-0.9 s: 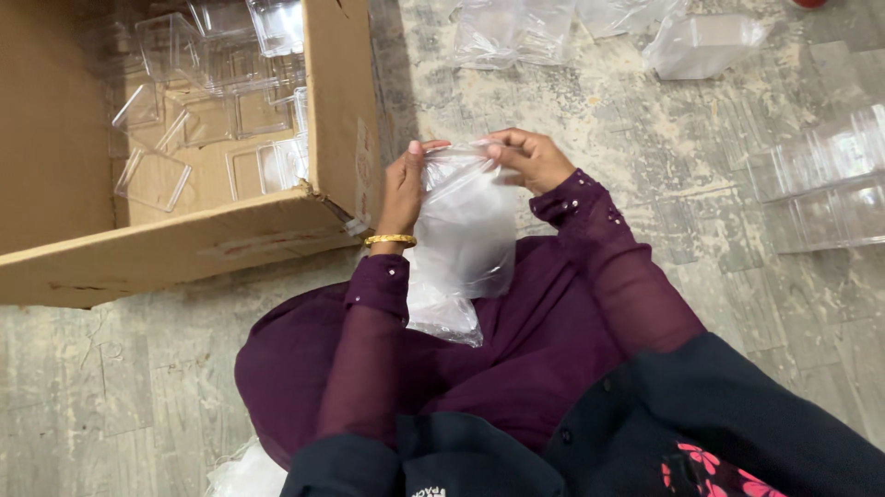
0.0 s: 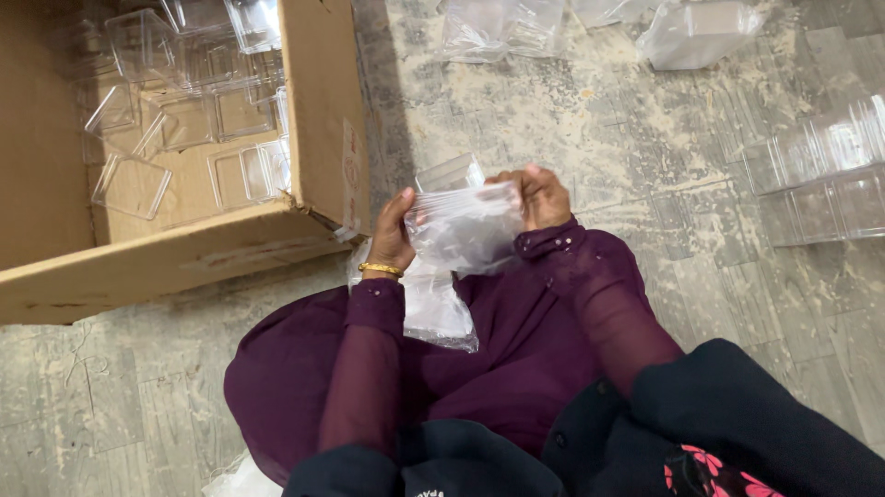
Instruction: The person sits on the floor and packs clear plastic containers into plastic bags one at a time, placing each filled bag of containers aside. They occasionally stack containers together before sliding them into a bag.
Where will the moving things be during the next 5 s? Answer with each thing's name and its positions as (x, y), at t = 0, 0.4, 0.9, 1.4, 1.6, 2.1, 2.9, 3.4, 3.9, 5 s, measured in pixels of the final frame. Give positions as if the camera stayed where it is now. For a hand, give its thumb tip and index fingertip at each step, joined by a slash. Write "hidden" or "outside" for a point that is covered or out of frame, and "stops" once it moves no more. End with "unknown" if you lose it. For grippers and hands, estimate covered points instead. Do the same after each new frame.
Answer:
thin translucent plastic bag: (465, 228) (462, 222) (469, 211) (466, 211) (465, 216) (467, 208) (517, 190) (590, 65) (590, 54) (590, 54)
clear plastic container: (448, 177) (448, 177) (448, 177) (448, 177) (448, 177) (465, 190) (517, 188) (592, 58) (591, 45) (591, 45)
thin translucent plastic bag: hidden hidden hidden hidden hidden hidden hidden (486, 233) (505, 210) (470, 205)
left hand: (406, 189)/(417, 197) (409, 193)/(403, 210) (417, 175)/(412, 173) (426, 150)/(433, 149) (424, 157)/(432, 151) (423, 175)/(419, 182) (448, 159)/(455, 151) (440, 151)/(460, 159) (484, 225)/(501, 213) (452, 164)/(446, 155)
right hand: (527, 170)/(510, 192) (521, 167)/(508, 177) (474, 153)/(463, 157) (488, 146)/(481, 146) (488, 147)/(478, 147) (481, 160)/(482, 163) (549, 141)/(536, 157) (543, 120)/(554, 95) (545, 156)/(540, 145) (474, 175)/(473, 180)

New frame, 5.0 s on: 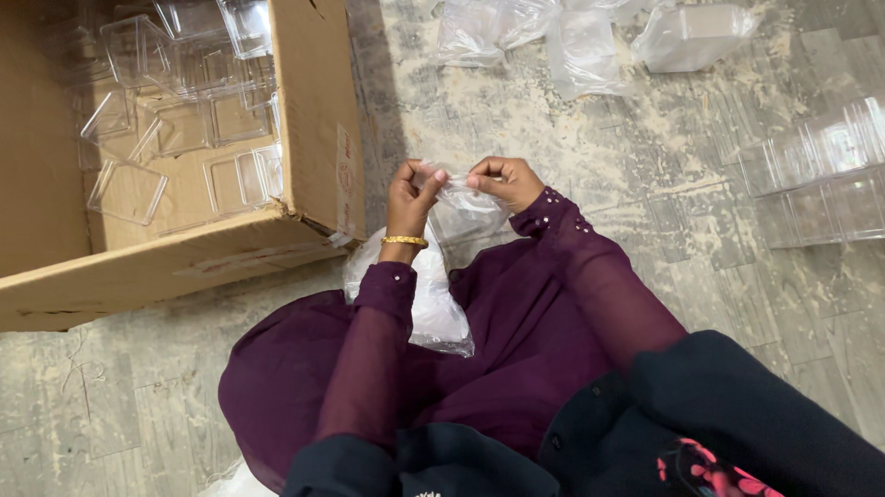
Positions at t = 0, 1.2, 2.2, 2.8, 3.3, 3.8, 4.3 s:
thin translucent plastic bag: (465, 207) (501, 303) (439, 159) (464, 197) (469, 190) (471, 239) (596, 8)
clear plastic container: (456, 217) (456, 217) (456, 217) (456, 217) (463, 195) (471, 244) outside
left hand: (447, 166)/(441, 158) (427, 310)/(426, 317) (422, 185)/(423, 186) (425, 165)/(432, 160) (428, 178)/(429, 179) (458, 155)/(462, 150) (435, 252)/(422, 216)
right hand: (470, 177)/(468, 183) (572, 291)/(555, 304) (472, 174)/(465, 165) (476, 147)/(470, 147) (472, 161)/(472, 155) (468, 182)/(457, 189) (614, 57)/(606, 49)

